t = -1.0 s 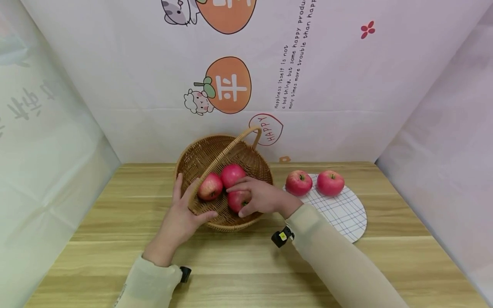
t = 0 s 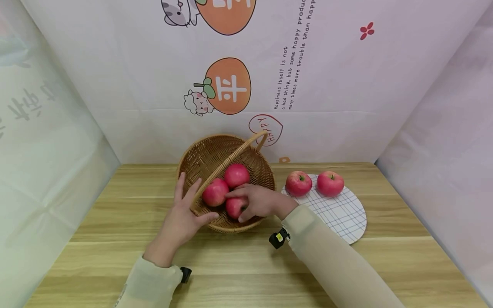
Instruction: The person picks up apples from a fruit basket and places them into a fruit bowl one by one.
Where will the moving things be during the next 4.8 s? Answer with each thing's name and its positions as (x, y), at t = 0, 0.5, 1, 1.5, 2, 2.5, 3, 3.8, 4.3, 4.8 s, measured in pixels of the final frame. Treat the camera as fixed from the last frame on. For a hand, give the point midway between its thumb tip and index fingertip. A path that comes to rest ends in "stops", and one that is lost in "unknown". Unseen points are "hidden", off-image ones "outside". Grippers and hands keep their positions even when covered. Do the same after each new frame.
red apple: (236, 207) (235, 209) (233, 211) (232, 211) (231, 205) (233, 202) (239, 202) (251, 201) (269, 199) (310, 197)
right hand: (237, 208) (236, 210) (234, 211) (235, 211) (236, 203) (237, 200) (242, 197) (256, 196) (277, 194) (317, 192)

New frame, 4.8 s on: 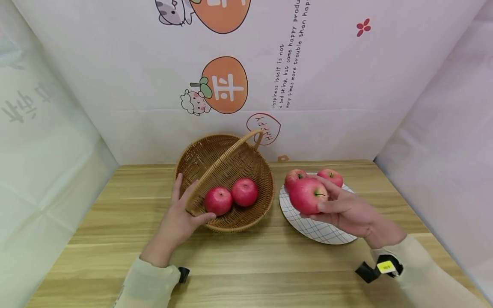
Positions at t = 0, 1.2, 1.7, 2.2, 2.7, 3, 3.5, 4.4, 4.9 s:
red apple: (308, 196) (328, 210) (320, 211) (314, 210) (304, 207) stops
right hand: (316, 190) (331, 205) (323, 205) (318, 203) (310, 200) (309, 199) (318, 200) (330, 195) (320, 184)

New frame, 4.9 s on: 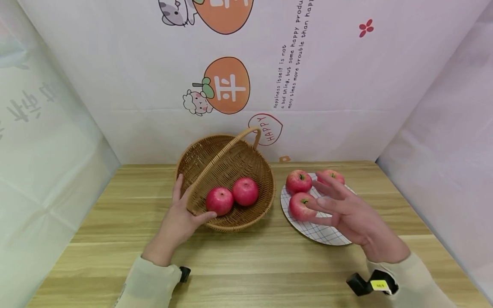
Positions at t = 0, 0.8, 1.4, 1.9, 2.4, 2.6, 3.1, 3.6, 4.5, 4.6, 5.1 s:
red apple: (245, 192) (245, 192) (245, 192) (245, 192) (244, 192) (242, 191) (241, 191) (240, 191) (240, 193) (240, 191) (237, 185)
right hand: (322, 185) (271, 167) (254, 175) (249, 182) (245, 186) (244, 189) (242, 190) (241, 190) (239, 189) (240, 186) (241, 179)

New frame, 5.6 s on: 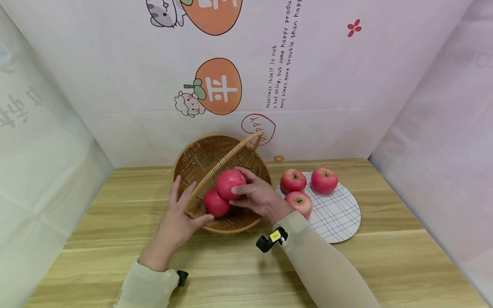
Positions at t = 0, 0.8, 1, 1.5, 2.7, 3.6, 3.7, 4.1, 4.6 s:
red apple: (231, 185) (234, 186) (236, 188) (243, 188) (324, 196) (348, 207) (348, 207) (347, 206) (343, 203)
right hand: (237, 179) (240, 180) (242, 181) (251, 181) (333, 190) (355, 200) (354, 200) (352, 199) (348, 197)

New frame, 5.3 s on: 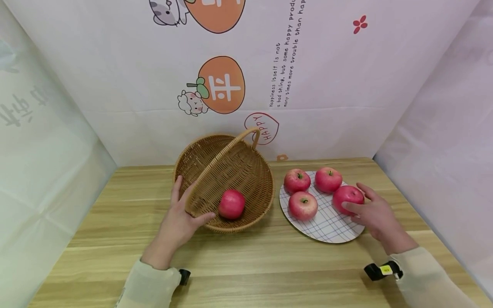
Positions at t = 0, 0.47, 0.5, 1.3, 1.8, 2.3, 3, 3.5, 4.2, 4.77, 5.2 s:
right hand: (356, 193) (367, 180) (365, 180) (268, 183) (249, 182) (241, 188) (235, 192) (232, 194) (227, 198) stops

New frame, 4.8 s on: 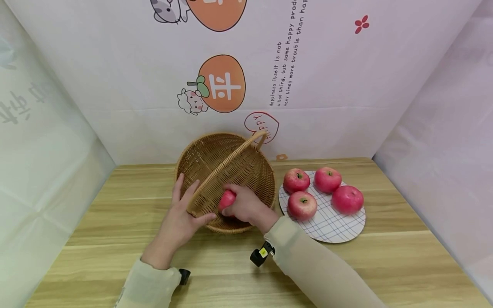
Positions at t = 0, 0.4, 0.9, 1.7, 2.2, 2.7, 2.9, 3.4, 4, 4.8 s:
red apple: (230, 203) (230, 201) (230, 196) (236, 189) (241, 192) (263, 200) (278, 202) (330, 203) (345, 216) (335, 222)
right hand: (227, 198) (228, 197) (228, 192) (237, 185) (243, 186) (265, 195) (281, 198) (333, 199) (349, 211) (337, 218)

